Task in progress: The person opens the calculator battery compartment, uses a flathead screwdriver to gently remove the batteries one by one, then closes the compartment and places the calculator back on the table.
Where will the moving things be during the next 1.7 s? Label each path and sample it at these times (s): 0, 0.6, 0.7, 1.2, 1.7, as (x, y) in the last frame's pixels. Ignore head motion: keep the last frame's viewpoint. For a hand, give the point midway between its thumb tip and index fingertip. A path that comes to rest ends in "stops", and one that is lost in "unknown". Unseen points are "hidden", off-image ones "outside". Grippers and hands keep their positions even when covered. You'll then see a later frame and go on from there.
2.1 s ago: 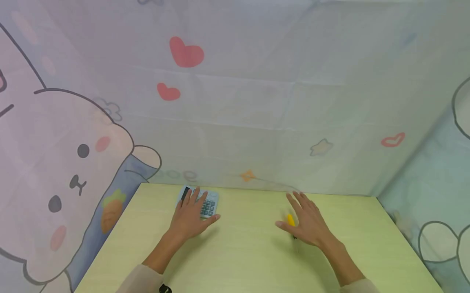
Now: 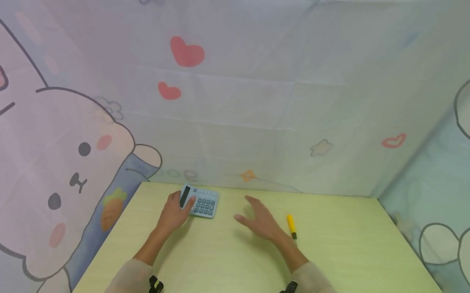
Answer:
right hand: (239, 202) (229, 203) (228, 203) (220, 205) (216, 202)

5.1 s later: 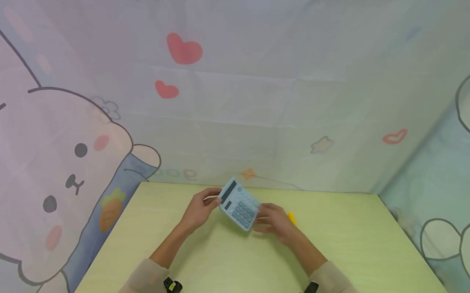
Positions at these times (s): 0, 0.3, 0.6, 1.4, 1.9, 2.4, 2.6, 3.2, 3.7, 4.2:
light blue calculator: (239, 204) (243, 204) (246, 203) (248, 201) (251, 199) (252, 199) (251, 200) (248, 207) (248, 211) (249, 215)
left hand: (221, 192) (225, 193) (228, 192) (229, 192) (231, 194) (233, 197) (232, 199) (229, 204) (229, 208) (230, 211)
right hand: (255, 203) (258, 203) (261, 202) (264, 197) (265, 194) (267, 192) (267, 193) (263, 195) (261, 198) (262, 203)

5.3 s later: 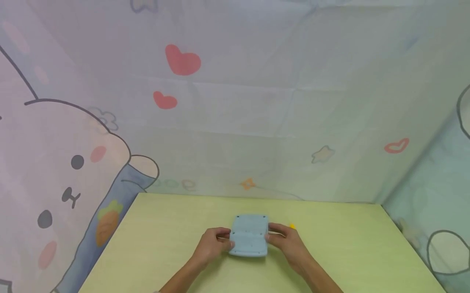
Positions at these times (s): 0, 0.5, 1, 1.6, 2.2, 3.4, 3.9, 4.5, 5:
left hand: (231, 232) (232, 236) (232, 238) (233, 239) (232, 239) (232, 239) (237, 232) (242, 232) (244, 233)
right hand: (263, 223) (263, 231) (263, 234) (263, 235) (262, 235) (263, 236) (261, 233) (252, 231) (247, 230)

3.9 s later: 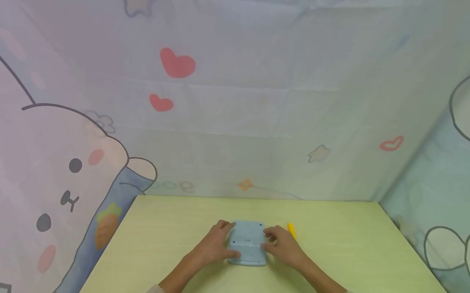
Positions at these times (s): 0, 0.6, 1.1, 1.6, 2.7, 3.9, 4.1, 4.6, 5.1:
left hand: (235, 232) (240, 233) (242, 233) stops
right hand: (259, 233) (251, 231) (246, 230) (244, 235) stops

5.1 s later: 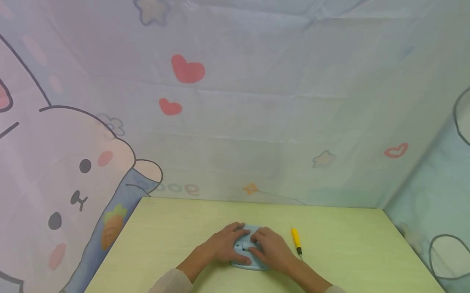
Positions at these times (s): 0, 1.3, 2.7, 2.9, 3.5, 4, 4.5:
light blue battery cover: (249, 246) (252, 245) (262, 244) (262, 244) (269, 242) (272, 242) (274, 244)
right hand: (248, 239) (248, 239) (260, 238) (260, 238) (265, 236) (268, 236) (271, 237)

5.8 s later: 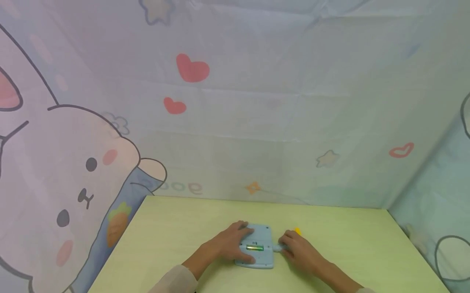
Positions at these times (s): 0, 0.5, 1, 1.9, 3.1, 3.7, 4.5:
right hand: (275, 242) (275, 243) (276, 242) (277, 239) (282, 230) (286, 226) (290, 228)

